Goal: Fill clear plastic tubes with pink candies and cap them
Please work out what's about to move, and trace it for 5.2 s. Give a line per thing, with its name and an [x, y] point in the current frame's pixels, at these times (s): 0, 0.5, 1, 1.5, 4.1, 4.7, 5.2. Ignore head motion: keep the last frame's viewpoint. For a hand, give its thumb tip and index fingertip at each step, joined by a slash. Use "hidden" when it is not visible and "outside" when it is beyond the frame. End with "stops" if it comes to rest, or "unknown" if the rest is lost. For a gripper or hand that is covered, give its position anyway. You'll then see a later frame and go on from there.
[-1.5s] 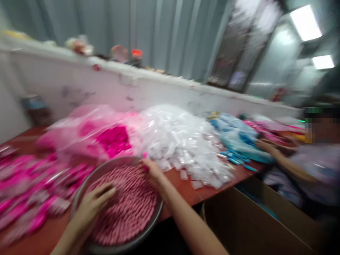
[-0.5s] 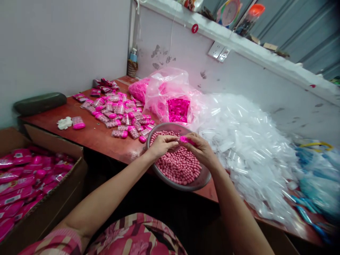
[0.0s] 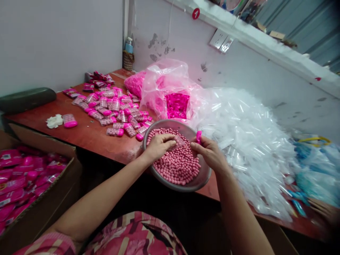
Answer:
clear plastic candy tube: [178, 141] [179, 141] [177, 140] [176, 149] hidden hidden hidden
pink tube cap: [199, 136] [192, 131] [184, 134] [179, 145] hidden hidden hidden
clear plastic candy tube: hidden hidden hidden hidden hidden [210, 161] [257, 159]
left hand: [177, 143]/[180, 141] [178, 143]/[181, 143] [178, 142]/[183, 141] [177, 149]/[178, 154] unknown
right hand: [190, 143]/[190, 145] [186, 137]/[180, 133] [180, 142]/[180, 141] [181, 150]/[179, 151] [210, 152]/[213, 153] [213, 165]/[209, 158] [269, 161]/[254, 157]

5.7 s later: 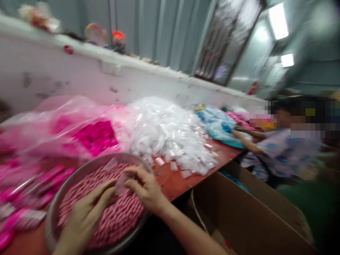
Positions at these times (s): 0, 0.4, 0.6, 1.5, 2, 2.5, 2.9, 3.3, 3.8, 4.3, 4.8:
clear plastic candy tube: [121, 184] [103, 194] [103, 194] [105, 192] [93, 196] [98, 193] [98, 196] [93, 191] [96, 197] [98, 196] [102, 195]
right hand: [125, 183]/[124, 171] [109, 192]/[104, 191] [112, 195]/[112, 199] [104, 195]/[106, 194] [97, 199]/[99, 192] [106, 192]/[97, 191] [105, 193]/[100, 192] [108, 182]/[108, 176] [101, 197]/[95, 195] [112, 189]/[114, 185] [113, 189]/[109, 187]

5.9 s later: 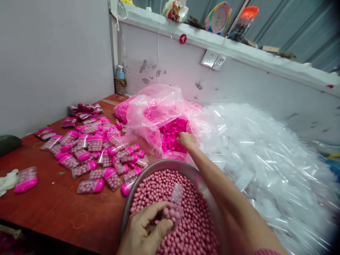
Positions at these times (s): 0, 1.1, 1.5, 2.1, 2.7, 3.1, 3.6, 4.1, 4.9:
clear plastic candy tube: [173, 214] [171, 234] [172, 246] [163, 230] [171, 249] [138, 164] hidden hidden hidden
clear plastic candy tube: [177, 193] [177, 193] [177, 193] [177, 193] [177, 193] [177, 193] [179, 195] [183, 200] [181, 224]
pink tube cap: hidden [179, 232] [178, 243] [176, 219] [180, 239] [143, 152] hidden hidden hidden
left hand: [173, 218]/[176, 208] [171, 234]/[179, 220] [170, 248]/[182, 235] [163, 222]/[167, 201] [168, 236]/[178, 225] [142, 169]/[134, 152] [164, 209]/[165, 194] [158, 209]/[164, 200] [179, 229]/[185, 217]
right hand: [178, 135]/[179, 134] [185, 238]/[176, 225] [188, 254]/[178, 243] [202, 240]/[194, 207] [181, 236]/[173, 235] [233, 230]/[202, 209] [186, 198]/[184, 191] [186, 198]/[185, 202] [183, 241]/[178, 219]

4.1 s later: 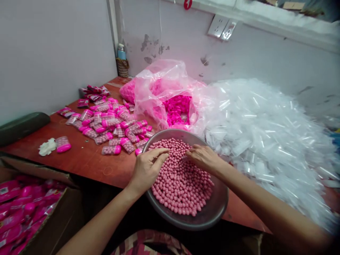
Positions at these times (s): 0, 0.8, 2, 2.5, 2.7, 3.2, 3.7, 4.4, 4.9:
clear plastic candy tube: [185, 159] [184, 164] [180, 163] [182, 158] [181, 157] [174, 152] [181, 170] [174, 167] [181, 172]
pink tube cap: hidden hidden hidden hidden hidden [186, 129] [188, 166] [182, 160] [188, 166]
left hand: [166, 154]/[170, 151] [182, 165]/[187, 160] [183, 161]/[179, 155] [182, 157]/[182, 156] [181, 155]/[182, 155] [174, 151]/[176, 149] [181, 169]/[188, 164] [176, 164]/[182, 157] [180, 170]/[186, 162]
right hand: [188, 157]/[187, 161] [185, 172]/[181, 162] [235, 160]/[229, 158] [179, 116]/[180, 115] [175, 116]/[176, 114] [183, 127]/[188, 127] [187, 173]/[187, 168] [181, 172]/[180, 161] [194, 166]/[187, 162]

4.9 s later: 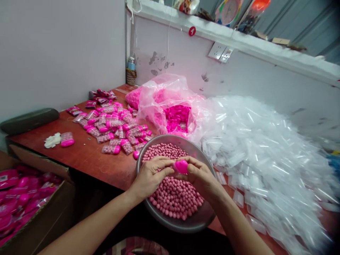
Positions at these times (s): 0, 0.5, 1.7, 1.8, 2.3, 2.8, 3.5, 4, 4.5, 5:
clear plastic candy tube: hidden hidden hidden hidden [169, 159] [173, 166] [171, 161] [169, 161] [168, 160] [166, 160]
left hand: [174, 169]/[180, 163] [172, 165]/[178, 161] [164, 155]/[165, 147] [163, 155]/[164, 148] [167, 162]/[169, 152] [171, 166]/[178, 164] [168, 162]/[172, 160] unknown
right hand: [187, 166]/[181, 163] [178, 162]/[173, 162] [178, 162]/[177, 165] [170, 163]/[169, 166] [172, 163]/[173, 161] [177, 170]/[172, 167] [178, 122]/[178, 120] unknown

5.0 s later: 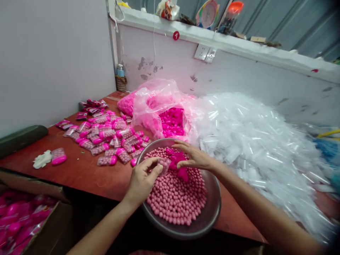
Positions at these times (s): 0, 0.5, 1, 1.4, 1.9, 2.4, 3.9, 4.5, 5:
clear plastic candy tube: [164, 166] [162, 164] [157, 162] [159, 164] [164, 168] [165, 166] [166, 174] [153, 140] hidden
handful of pink caps: [178, 163] [181, 175] stops
pink tube cap: hidden hidden hidden hidden hidden hidden [174, 170] [158, 134] hidden
left hand: [161, 164]/[163, 160] [162, 164]/[161, 157] [157, 158]/[157, 154] [160, 160]/[163, 155] [165, 166]/[170, 163] [165, 165]/[170, 160] [168, 172]/[175, 165] [155, 140]/[153, 131] [162, 160]/[160, 153]

